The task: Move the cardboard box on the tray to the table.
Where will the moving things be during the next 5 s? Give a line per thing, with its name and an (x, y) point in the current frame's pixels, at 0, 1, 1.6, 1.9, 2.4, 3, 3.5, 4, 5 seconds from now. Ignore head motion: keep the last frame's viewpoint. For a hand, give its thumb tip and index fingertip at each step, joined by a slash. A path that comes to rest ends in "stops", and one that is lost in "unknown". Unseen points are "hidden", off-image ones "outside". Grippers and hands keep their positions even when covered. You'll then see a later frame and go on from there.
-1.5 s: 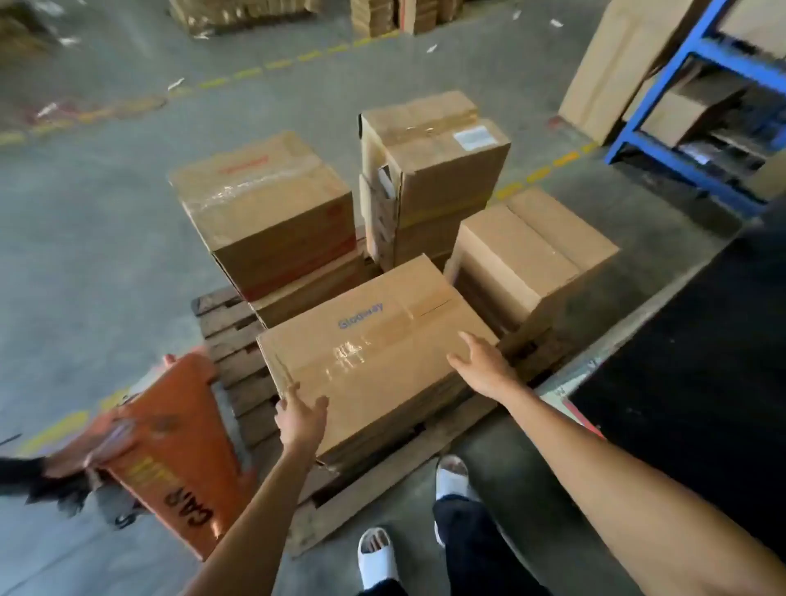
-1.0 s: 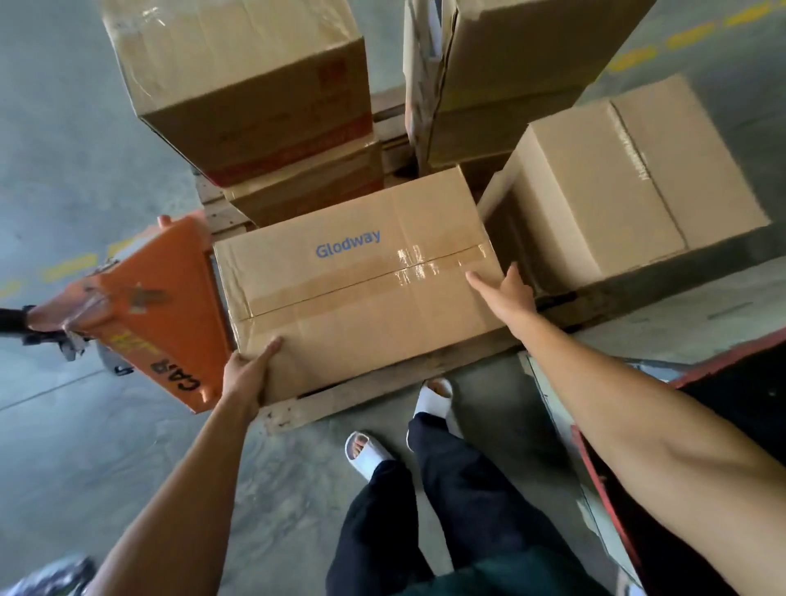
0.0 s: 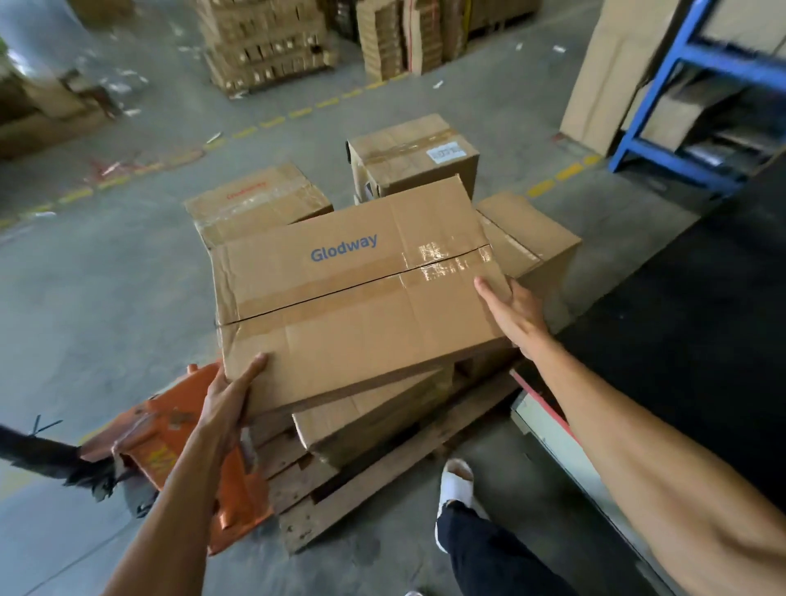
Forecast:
Glodway cardboard box with brown stripe: (362, 292) outside outside outside outside outside outside stops
Glodway cardboard box with yellow stripe: (368, 414) (368, 414) (368, 414) (368, 414) (368, 414) (368, 414) (368, 414) (368, 414) (359, 366)
left hand: (265, 356)/(253, 357) (666, 229)/(651, 232) (776, 208)/(769, 210) outside outside/(761, 225) outside/(772, 218) (755, 277)/(756, 279) (482, 338)/(488, 336) (322, 401)/(306, 412)
right hand: (478, 278)/(485, 282) outside outside outside outside outside outside (560, 336)/(556, 330) (416, 346)/(442, 340)

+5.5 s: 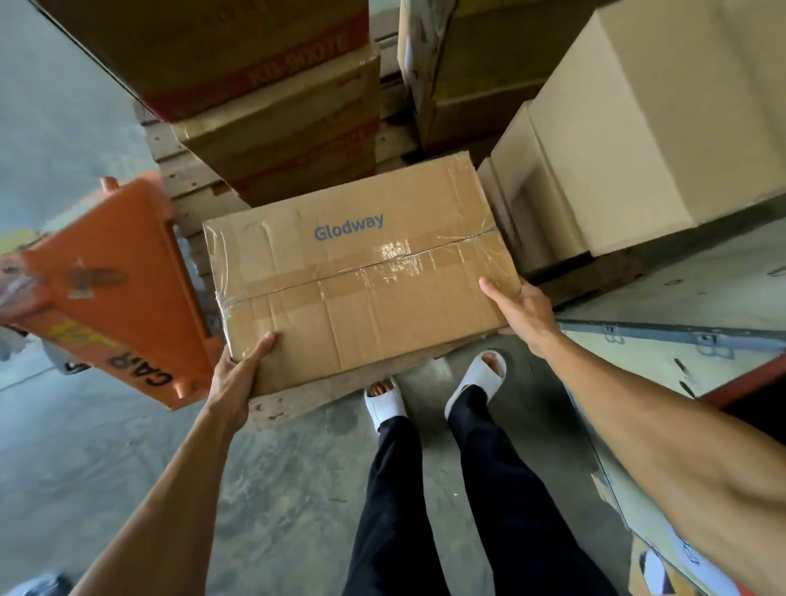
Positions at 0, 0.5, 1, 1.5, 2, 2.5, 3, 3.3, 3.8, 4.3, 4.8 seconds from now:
Glodway cardboard box with yellow stripe: (362, 270) (322, 317) hidden hidden hidden hidden hidden hidden hidden outside outside
left hand: (273, 336)/(260, 331) (115, 414)/(121, 374) unknown
right hand: (479, 281)/(488, 285) (627, 351)/(620, 312) unknown

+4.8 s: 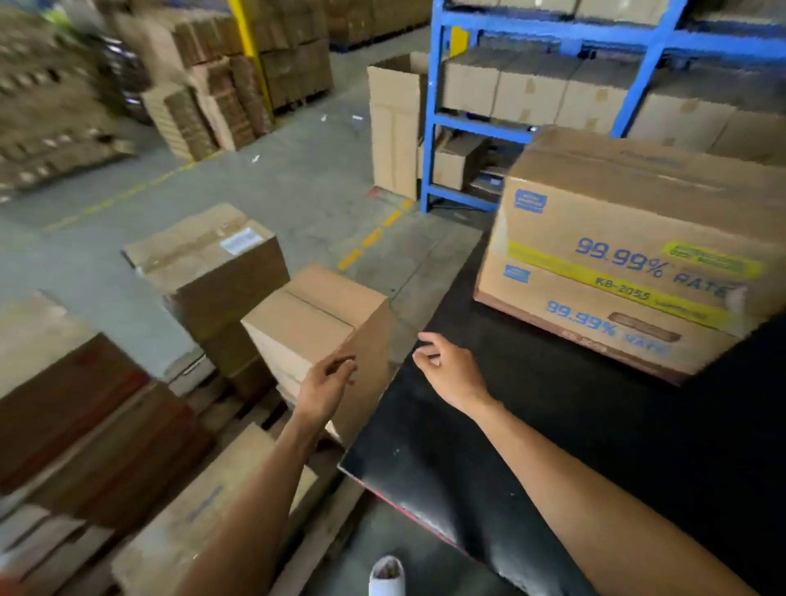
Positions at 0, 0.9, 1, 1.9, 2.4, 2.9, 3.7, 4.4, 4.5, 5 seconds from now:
Glodway cardboard box with green stripe: (209, 516) (209, 516) (209, 516) (125, 542) (50, 540) (139, 397) (590, 112) (689, 121) (683, 135) (674, 136)
left hand: (351, 363)/(357, 360) outside outside outside outside outside (395, 105)/(419, 98) (557, 59)/(574, 58) (557, 56)/(568, 67) (557, 109)/(550, 117)
right hand: (415, 352)/(417, 337) (240, 492)/(254, 463) (251, 487)/(266, 456) (207, 467)/(232, 462) (188, 471)/(228, 449) (300, 396)/(360, 370) outside outside outside outside

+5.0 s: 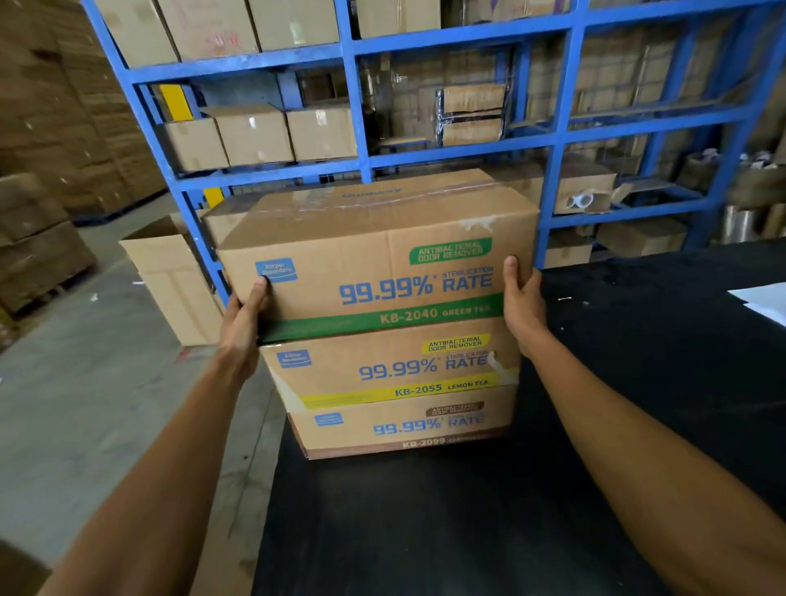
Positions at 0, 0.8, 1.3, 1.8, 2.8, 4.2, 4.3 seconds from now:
left hand: (265, 281)/(269, 283) (288, 366)/(272, 356) outside unknown
right hand: (512, 259)/(523, 263) (451, 368)/(474, 339) outside outside outside unknown

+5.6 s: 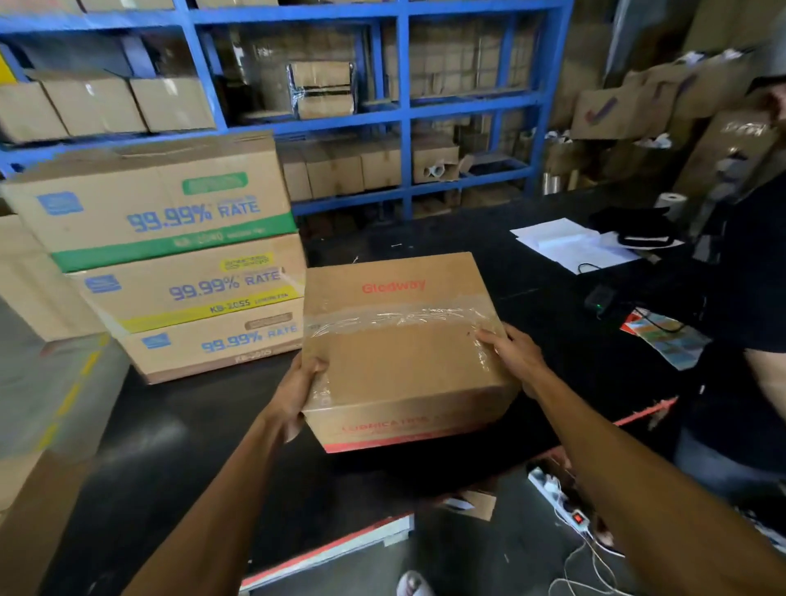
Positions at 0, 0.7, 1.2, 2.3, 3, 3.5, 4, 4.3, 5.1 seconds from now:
Glodway cardboard box with red print: (403, 350) (401, 266) (401, 259) (398, 254) (393, 272) stops
left hand: (329, 365)/(333, 350) (355, 279)/(352, 279) (352, 279)/(346, 278) (347, 265)/(349, 273) (314, 329)/(316, 325) outside/(60, 580) outside unknown
right hand: (478, 329)/(482, 321) (449, 251)/(453, 251) (455, 255)/(454, 259) (450, 249)/(459, 259) (363, 316)/(363, 316) (150, 529)/(151, 516) outside outside outside

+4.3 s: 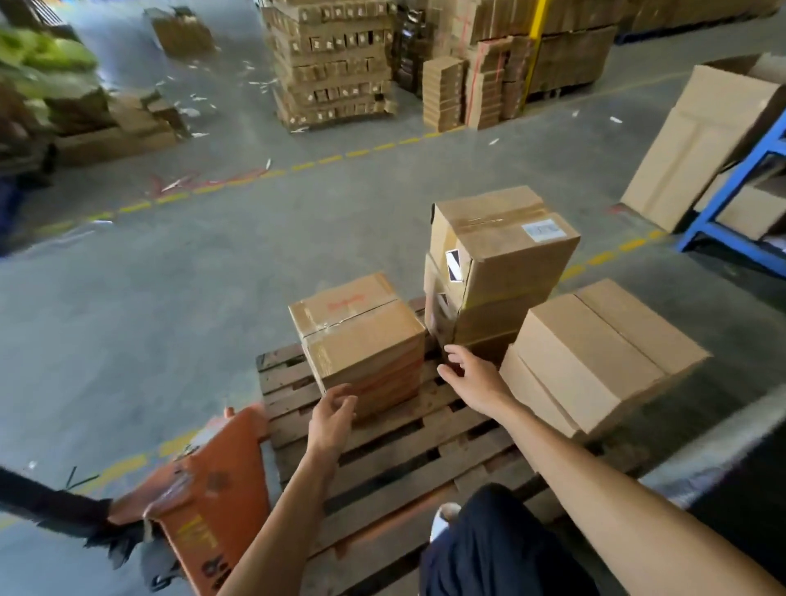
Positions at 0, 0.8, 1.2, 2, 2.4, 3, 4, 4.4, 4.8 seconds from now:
Glodway cardboard box with red print: (359, 334) (352, 325) (352, 325) (379, 240) (491, 281) outside hidden hidden hidden
left hand: (354, 401)/(355, 390) (329, 340)/(317, 352) (326, 337)/(319, 349) (317, 231)/(314, 238) (408, 257)/(409, 263) outside unknown
right hand: (438, 362)/(443, 345) (389, 310)/(404, 320) (393, 305)/(404, 317) (444, 234)/(467, 257) (581, 297)/(600, 293) unknown

